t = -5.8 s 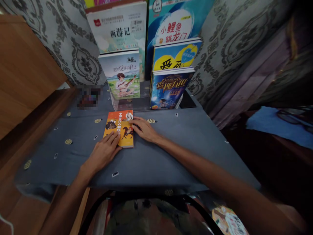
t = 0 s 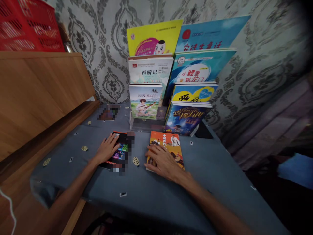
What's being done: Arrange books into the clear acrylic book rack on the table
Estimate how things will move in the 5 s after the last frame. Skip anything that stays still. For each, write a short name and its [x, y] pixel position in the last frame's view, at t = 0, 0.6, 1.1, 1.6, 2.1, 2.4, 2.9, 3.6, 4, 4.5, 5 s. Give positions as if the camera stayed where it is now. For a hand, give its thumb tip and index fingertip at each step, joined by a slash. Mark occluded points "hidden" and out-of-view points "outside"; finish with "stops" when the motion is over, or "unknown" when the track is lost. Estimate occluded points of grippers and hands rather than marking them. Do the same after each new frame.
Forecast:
red and black book (名胜典故): [116, 150] [122, 160] [122, 159] [124, 159] [126, 160] [127, 153] [128, 146] [130, 147] [129, 147] stops
left hand: [118, 145]/[119, 136] [118, 143]/[122, 134] [119, 144]/[123, 135] [123, 145]/[128, 141] [126, 152]/[131, 145] [127, 146]/[130, 140] [127, 139]/[131, 134] [130, 162]/[142, 164] [119, 146]/[124, 141] [118, 146]/[123, 141] [118, 145]/[121, 140]
right hand: [144, 165]/[145, 157] [122, 154]/[119, 146] [128, 155]/[131, 143] [138, 156]/[138, 147] [139, 157]/[139, 151] [138, 151]/[137, 146] [140, 143]/[138, 137] [140, 143]/[137, 137] [139, 145]/[138, 138] [121, 180]/[119, 165] [135, 169]/[132, 165]

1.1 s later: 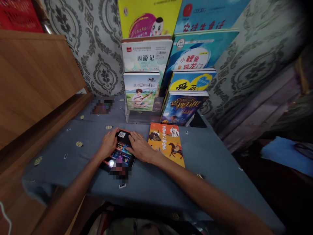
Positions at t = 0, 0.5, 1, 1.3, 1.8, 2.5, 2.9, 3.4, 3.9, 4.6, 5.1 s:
red and black book (名胜典故): [120, 152] [121, 152] [123, 153] [124, 146] [124, 139] [126, 140] [125, 139] [125, 140] [125, 140] [124, 141] [124, 162]
left hand: [116, 137]/[120, 128] [120, 138]/[125, 134] [123, 145]/[128, 138] [124, 139]/[127, 133] [124, 132]/[128, 127] [128, 155]/[140, 156] [115, 139]/[121, 134] [114, 140]/[120, 135] [114, 139]/[118, 134] [113, 139]/[118, 134] [106, 158]/[117, 151]
right hand: [126, 148]/[128, 136] [136, 148]/[135, 140] [137, 149]/[137, 143] [136, 143]/[135, 139] [137, 135]/[135, 130] [137, 136]/[134, 130] [136, 137]/[135, 130] [120, 173]/[117, 158] [133, 161]/[131, 158] [130, 162]/[131, 149] [133, 197]/[132, 174]

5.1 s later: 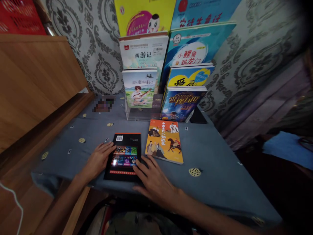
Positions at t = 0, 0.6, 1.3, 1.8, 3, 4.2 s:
red and black book (名胜典故): [124, 157] [126, 175] [127, 130] [124, 143] [118, 145] [126, 145]
left hand: [107, 153]/[117, 147] [103, 182]/[114, 167] [113, 123]/[119, 122] [118, 128]/[119, 125] [131, 146]/[137, 142] [129, 138]/[127, 132]
right hand: [133, 188]/[131, 167] [145, 190]/[136, 186] [140, 130]/[144, 137] [137, 136]/[139, 138] [142, 139]/[142, 143] [138, 169]/[137, 171]

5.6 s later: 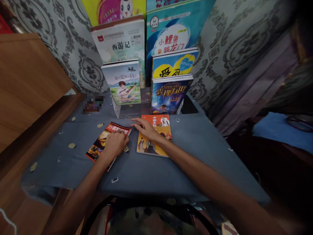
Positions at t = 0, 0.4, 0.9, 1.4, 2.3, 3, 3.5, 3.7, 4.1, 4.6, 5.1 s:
red and black book (名胜典故): [109, 144] [109, 144] [110, 144] [113, 137] [113, 136] [115, 135] [115, 136] [115, 135] [111, 137] [109, 127] [105, 128]
left hand: [126, 134]/[123, 135] [126, 134]/[123, 136] [103, 158]/[113, 146] [110, 155]/[115, 144] [111, 150]/[116, 143] [108, 136]/[109, 133] [113, 131]/[107, 126] [114, 131]/[107, 126] [105, 126]/[103, 129] [93, 123]/[97, 119] [98, 129]/[102, 131]
right hand: [135, 125]/[129, 120] [134, 126]/[127, 121] [131, 132]/[128, 131] [129, 134]/[125, 130] [129, 137]/[125, 135] [108, 174]/[109, 174] unknown

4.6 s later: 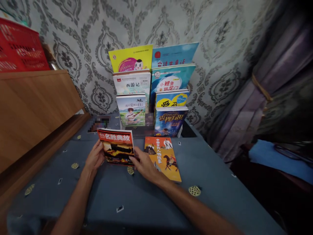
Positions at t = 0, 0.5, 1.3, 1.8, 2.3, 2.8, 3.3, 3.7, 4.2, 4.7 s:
red and black book (名胜典故): [117, 147] [113, 148] [122, 139] [130, 127] [134, 117] [133, 122] stops
left hand: [104, 142]/[106, 138] [108, 148]/[110, 150] [118, 141]/[116, 138] [124, 130]/[121, 126] [126, 120]/[125, 118] [123, 121]/[121, 120] [122, 119]/[121, 119] stops
right hand: [130, 157]/[126, 151] [132, 158]/[128, 155] [138, 148]/[134, 145] [143, 134]/[141, 133] [146, 123]/[143, 122] [145, 124]/[143, 126] [145, 125]/[146, 122] [145, 125]/[145, 124] stops

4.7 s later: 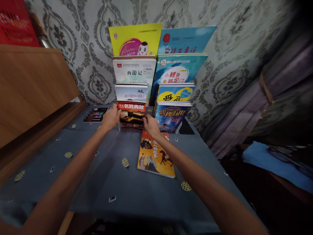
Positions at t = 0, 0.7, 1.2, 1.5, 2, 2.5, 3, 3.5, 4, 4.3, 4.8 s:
black book with colorful thumbnails: [96, 115] [96, 115] [96, 115] [96, 114] [96, 114] [97, 117] [93, 124] [97, 137] [102, 148] [109, 152] [117, 148]
left hand: [120, 110]/[119, 109] [114, 122]/[112, 118] [106, 122]/[101, 120] unknown
right hand: [145, 118]/[143, 119] [144, 135]/[140, 133] [140, 146]/[136, 147] [140, 147]/[136, 148] [140, 147]/[136, 148] [140, 147]/[135, 148] [139, 148]/[135, 148] [139, 148]/[135, 149] [139, 149]/[135, 150] [139, 149]/[135, 150] [132, 149]/[130, 150]

